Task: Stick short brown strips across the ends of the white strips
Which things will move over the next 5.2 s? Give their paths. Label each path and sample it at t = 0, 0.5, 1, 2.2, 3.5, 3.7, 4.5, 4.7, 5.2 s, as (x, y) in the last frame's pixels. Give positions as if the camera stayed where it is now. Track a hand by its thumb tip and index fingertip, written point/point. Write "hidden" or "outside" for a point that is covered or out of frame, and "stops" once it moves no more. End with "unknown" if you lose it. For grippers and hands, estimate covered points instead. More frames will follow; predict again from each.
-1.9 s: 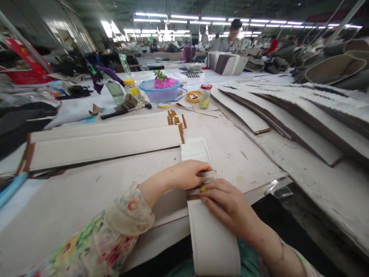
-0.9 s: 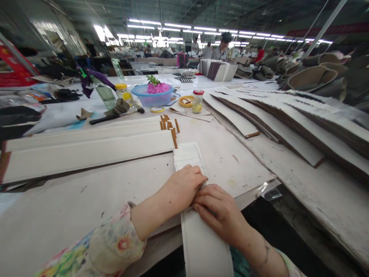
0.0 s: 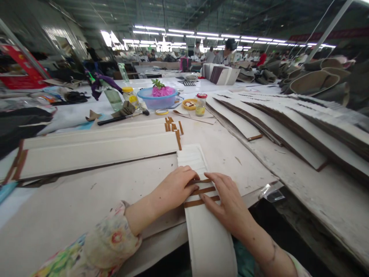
left hand: (196, 187)/(198, 184) (197, 188)/(196, 190) (187, 193)/(190, 186) (182, 176)/(177, 182) (188, 183)/(185, 189) (188, 183)/(183, 188) (200, 177)/(205, 169) (199, 179)/(205, 176) (200, 179)/(206, 178)
right hand: (205, 194)/(204, 176) (201, 191)/(201, 191) (191, 195)/(190, 184) (191, 194)/(188, 192) (194, 193)/(191, 194) (193, 194)/(190, 194) (196, 193)/(194, 194) (197, 192)/(196, 193) (200, 195)/(196, 191)

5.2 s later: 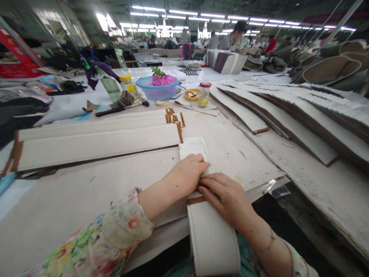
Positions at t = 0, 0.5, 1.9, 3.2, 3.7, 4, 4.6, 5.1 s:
left hand: (203, 173)/(209, 172) (205, 178)/(209, 176) (193, 176)/(192, 176) (176, 166)/(179, 168) (185, 165)/(185, 168) (197, 162)/(200, 153) (201, 165)/(208, 162) (204, 171)/(204, 171)
right hand: (203, 189)/(199, 185) (206, 188)/(202, 188) (198, 179)/(196, 177) (193, 181)/(191, 180) (194, 180)/(193, 181) (194, 180)/(194, 183) (196, 179)/(197, 184) (195, 182)/(197, 182)

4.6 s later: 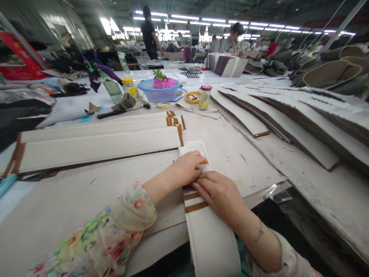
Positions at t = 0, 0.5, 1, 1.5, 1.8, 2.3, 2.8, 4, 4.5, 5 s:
bunch of white strips with brown ends: (210, 235) (210, 236) (211, 236) (211, 232) (213, 231) (213, 234) (213, 235) (212, 236) (164, 206) (120, 178)
left hand: (201, 169)/(208, 166) (204, 174)/(205, 175) (194, 172)/(197, 170) (194, 172)/(192, 176) (185, 175)/(188, 171) (179, 179)/(188, 176) (194, 213)/(189, 173) (197, 234)/(205, 209) unknown
right hand: (196, 184)/(197, 188) (195, 187)/(197, 186) (199, 181)/(200, 189) (198, 175)/(197, 174) (193, 179)/(193, 173) (192, 179)/(189, 177) (197, 176)/(192, 176) (198, 166)/(196, 176) (196, 175)/(193, 179) (197, 174)/(193, 180)

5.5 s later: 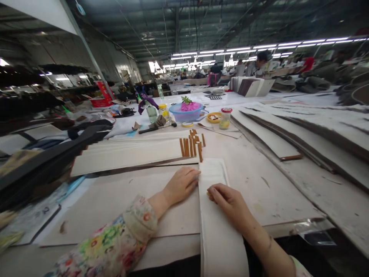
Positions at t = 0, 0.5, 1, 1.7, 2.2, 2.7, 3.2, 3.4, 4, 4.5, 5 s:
stack of long white strips: (222, 228) (222, 228) (222, 228) (225, 246) (226, 247) (225, 250) (225, 251) (225, 250) (226, 242) stops
left hand: (198, 177)/(202, 170) (201, 183)/(204, 176) (206, 191)/(200, 187) (208, 182)/(207, 184) (233, 185)/(236, 175) (220, 194)/(227, 189) (221, 195)/(229, 194) (221, 198)/(229, 196) (214, 197)/(213, 191) (211, 198)/(211, 194) (207, 200)/(206, 195)
right hand: (212, 191)/(209, 196) (214, 208)/(211, 212) (216, 210)/(213, 214) (216, 210)/(213, 215) (217, 210)/(213, 214) (215, 219)/(213, 219) (219, 220)/(215, 221) (221, 220)/(216, 220) (223, 198)/(217, 186) (218, 197)/(212, 193) (216, 199)/(211, 195)

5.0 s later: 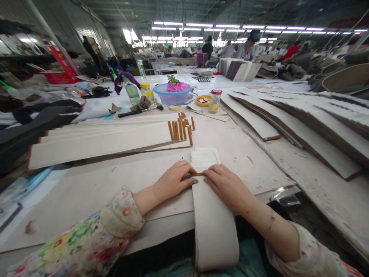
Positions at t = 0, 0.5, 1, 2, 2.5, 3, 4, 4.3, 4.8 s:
left hand: (198, 181)/(196, 177) (190, 185)/(197, 179) (194, 161)/(188, 166) (212, 165)/(217, 158) (208, 169)/(216, 167) (208, 172)/(213, 174) (202, 172)/(200, 171) (197, 172)/(198, 170) (193, 173)/(193, 173)
right hand: (207, 179)/(202, 176) (205, 182)/(200, 179) (211, 181)/(206, 176) (212, 180)/(207, 177) (213, 180)/(208, 179) (213, 180)/(209, 180) (203, 171)/(202, 169) (203, 172)/(203, 172) (201, 173)/(194, 170)

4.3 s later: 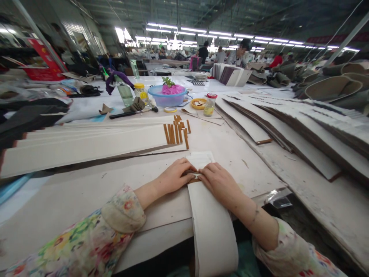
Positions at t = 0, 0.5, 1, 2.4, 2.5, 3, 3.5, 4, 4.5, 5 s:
stack of long white strips: (212, 222) (214, 220) (213, 226) (210, 228) (210, 228) stops
left hand: (195, 176)/(196, 174) (191, 178)/(191, 177) (182, 173)/(186, 174) (202, 175)/(209, 170) (202, 175)/(209, 171) (205, 177)/(208, 180) (197, 177)/(201, 174) (196, 177)/(197, 180) (189, 186)/(190, 176) (189, 186)/(191, 182)
right hand: (200, 176)/(201, 176) (198, 177)/(192, 174) (198, 182)/(192, 177) (204, 187)/(200, 191) (204, 186)/(201, 191) (206, 187)/(202, 193) (202, 185)/(200, 174) (197, 183)/(200, 178) (194, 187)/(196, 176) (190, 191)/(192, 182)

